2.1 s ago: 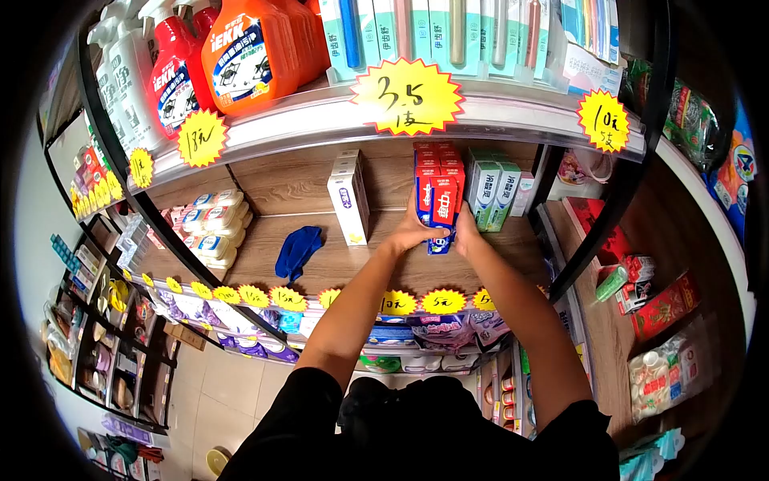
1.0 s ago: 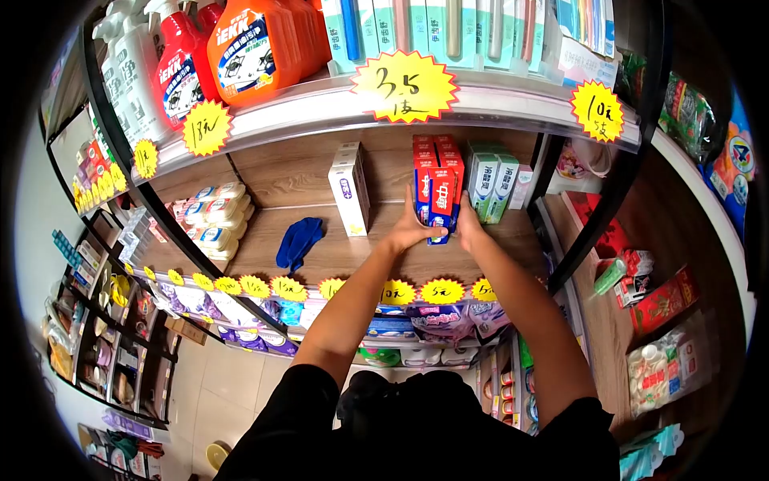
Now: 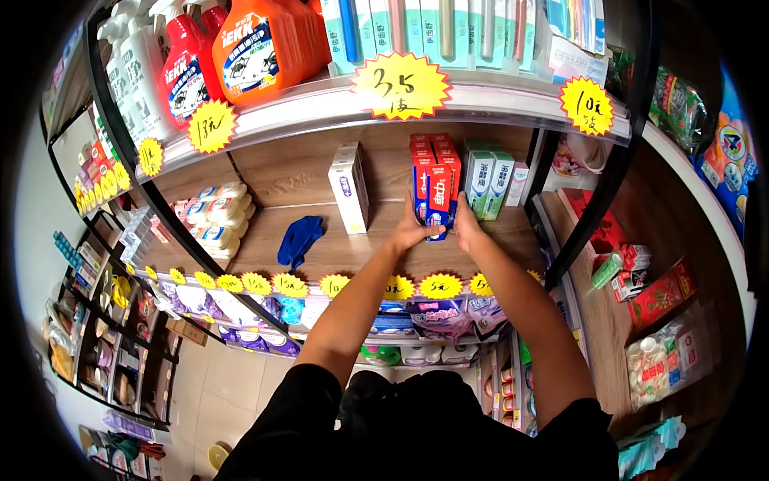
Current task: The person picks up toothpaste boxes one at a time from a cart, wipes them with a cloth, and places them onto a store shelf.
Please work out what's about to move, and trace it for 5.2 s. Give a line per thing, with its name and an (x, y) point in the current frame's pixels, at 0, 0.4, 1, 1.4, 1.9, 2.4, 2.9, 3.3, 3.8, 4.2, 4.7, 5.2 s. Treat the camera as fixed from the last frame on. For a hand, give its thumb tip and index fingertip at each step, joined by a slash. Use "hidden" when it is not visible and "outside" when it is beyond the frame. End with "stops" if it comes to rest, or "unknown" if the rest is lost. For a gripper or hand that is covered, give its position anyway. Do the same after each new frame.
row of white and purple toothpaste boxes: (348, 188) (348, 188) (348, 188) (348, 188) (348, 188) (348, 188) (348, 188) (348, 188) (348, 188) (352, 190) (360, 192) (381, 192)
left hand: (445, 229)/(405, 189) (433, 228)/(392, 188) (417, 235)/(382, 197) (414, 238)/(380, 200) (416, 239)/(383, 203) (416, 238)/(383, 201) (410, 239)/(377, 204) (358, 221)/(347, 204) (327, 185)/(335, 183) (338, 181)/(356, 179) (348, 185)/(366, 184) (365, 182)/(386, 182)
right hand: (460, 195)/(447, 199) (470, 195)/(460, 200) (463, 195)/(509, 184) (465, 197)/(509, 187) (462, 205)/(505, 194) (461, 205)/(508, 194) (468, 212)/(510, 196) (486, 207)/(487, 206) (373, 184)/(373, 187) (371, 181)/(360, 189) (378, 187)/(362, 191) (400, 187)/(383, 192)

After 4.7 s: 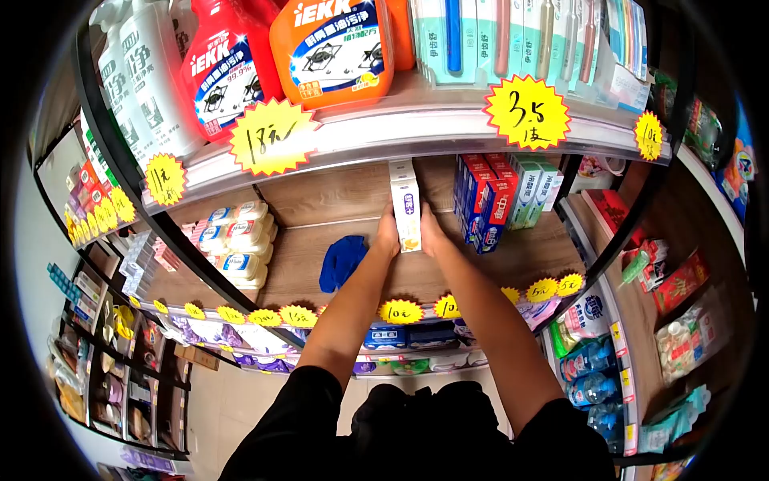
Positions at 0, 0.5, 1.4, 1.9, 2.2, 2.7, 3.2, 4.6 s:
blue cloth: (342, 261) (342, 261) (342, 261) (342, 261) (342, 261) (342, 261) (342, 261) (192, 427)
row of white and purple toothpaste boxes: (406, 207) (429, 206) (432, 203) (437, 204) stops
left hand: (391, 200)/(409, 197) (411, 196)/(430, 195) (416, 200)/(432, 199) (420, 198)/(438, 196) (420, 197)/(429, 192) (407, 199)/(412, 197) (377, 333)/(380, 322) (146, 444)/(149, 436)
right hand: (423, 200)/(403, 205) (446, 200)/(426, 205) (435, 237)/(446, 236) (441, 235)/(451, 234) (440, 235)/(451, 233) (435, 279)/(439, 276) (443, 353)/(445, 351) (150, 418)/(157, 420)

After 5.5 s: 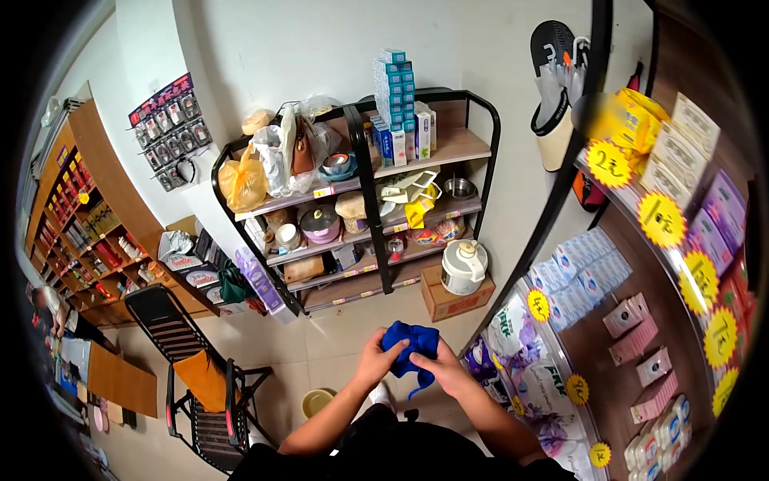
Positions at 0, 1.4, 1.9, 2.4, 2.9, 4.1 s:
blue cloth: (410, 345) (441, 134) (446, 147) (449, 168) (420, 191) (451, 362)
white and purple toothpaste box: (433, 130) (427, 95) (430, 94) (418, 77) (380, 97) (386, 235)
left hand: (407, 342)/(403, 337) (396, 184)/(398, 186) (416, 171)/(418, 173) (433, 149)/(432, 133) (407, 185)/(416, 171) (433, 304)/(453, 319)
right hand: (413, 355)/(414, 335) (439, 126)/(434, 113) (440, 132)/(438, 118) (441, 143)/(437, 130) (407, 169)/(408, 153) (438, 325)/(455, 329)

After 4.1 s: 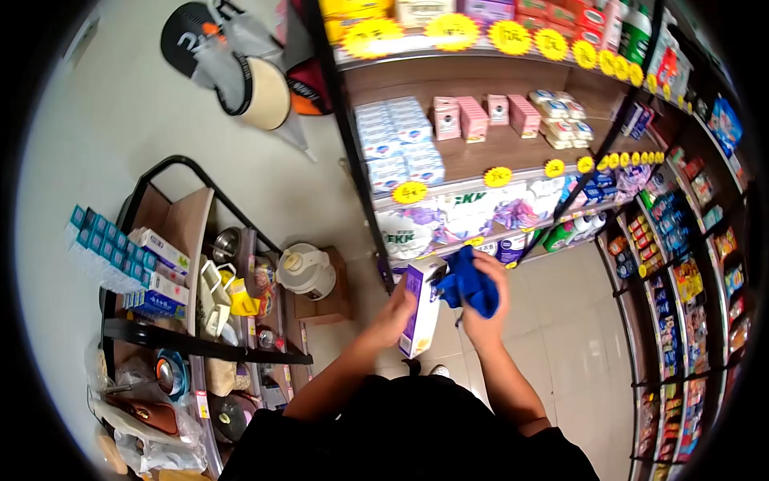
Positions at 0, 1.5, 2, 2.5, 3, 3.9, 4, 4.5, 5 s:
blue cloth: (469, 284) (560, 282) (649, 255) (655, 305) (669, 285) (683, 241) (689, 239) (697, 243) (699, 235)
white and purple toothpaste box: (419, 310) (568, 237) (617, 283) (654, 270) (673, 267) (683, 218) (685, 221) (685, 233) (686, 217)
left hand: (412, 293)/(423, 275) (576, 220)/(577, 224) (624, 256)/(629, 259) (657, 251)/(660, 257) (673, 255)/(675, 265) (684, 212)/(680, 208) (687, 218)/(684, 212) (684, 226)/(684, 228) (684, 207)/(686, 209)
right hand: (458, 283)/(474, 261) (548, 285)/(564, 272) (643, 257)/(656, 245) (648, 312)/(657, 299) (665, 290)/(671, 279) (681, 247)/(685, 235) (687, 245)/(690, 233) (695, 249)/(698, 236) (697, 238)/(701, 226)

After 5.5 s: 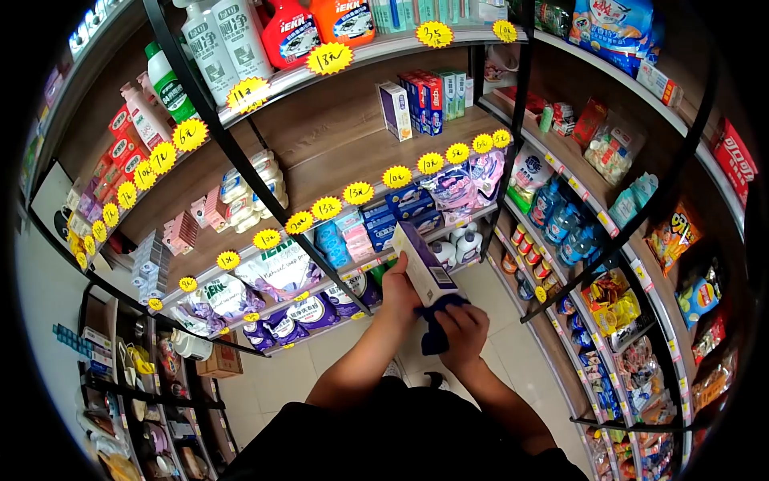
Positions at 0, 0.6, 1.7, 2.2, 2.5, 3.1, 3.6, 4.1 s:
blue cloth: (439, 325) (430, 273) (438, 140) (427, 146) (424, 144) (423, 144) (426, 141) (419, 138)
white and purple toothpaste box: (423, 266) (397, 210) (413, 109) (406, 117) (404, 116) (404, 115) (404, 115) (409, 97)
left hand: (401, 249)/(422, 242) (390, 202)/(415, 199) (415, 129)/(404, 118) (406, 134)/(398, 124) (404, 135)/(394, 124) (404, 132)/(393, 121) (404, 135)/(389, 125) (413, 134)/(407, 137)
right hand: (441, 326)/(440, 311) (413, 251)/(413, 247) (422, 129)/(425, 126) (412, 135)/(416, 131) (410, 133)/(413, 130) (408, 132)/(413, 129) (414, 130)/(420, 118) (407, 117)/(409, 118)

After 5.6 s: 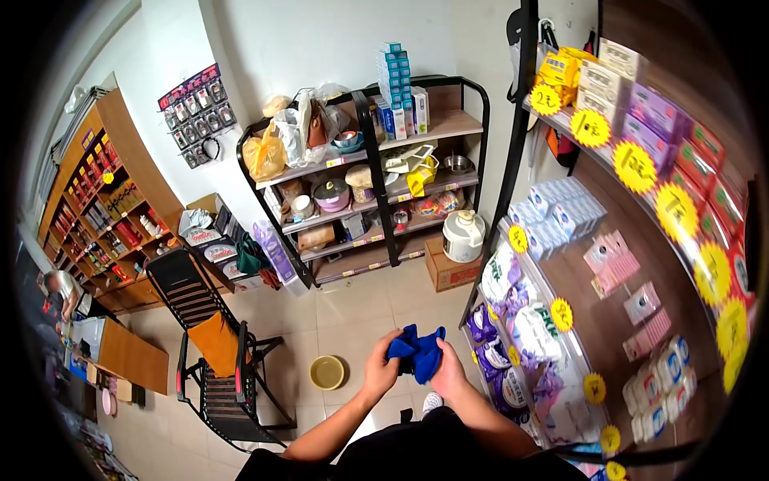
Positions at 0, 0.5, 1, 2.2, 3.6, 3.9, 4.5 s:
blue cloth: (417, 352) (420, 232) (416, 177) (434, 98) (427, 120) (398, 127) (410, 165)
white and purple toothpaste box: hidden hidden hidden (426, 96) (412, 128) (400, 145) (416, 180)
left hand: (399, 352)/(399, 331) (420, 243)/(419, 232) (402, 181)/(407, 176) (399, 144)/(400, 146) (407, 134)/(408, 124) (402, 151)/(408, 139) (415, 185)/(426, 176)
right hand: (439, 339)/(424, 339) (424, 229)/(421, 229) (421, 169)/(421, 172) (430, 99)/(430, 91) (426, 122)/(430, 115) (396, 135)/(397, 122) (401, 173)/(408, 158)

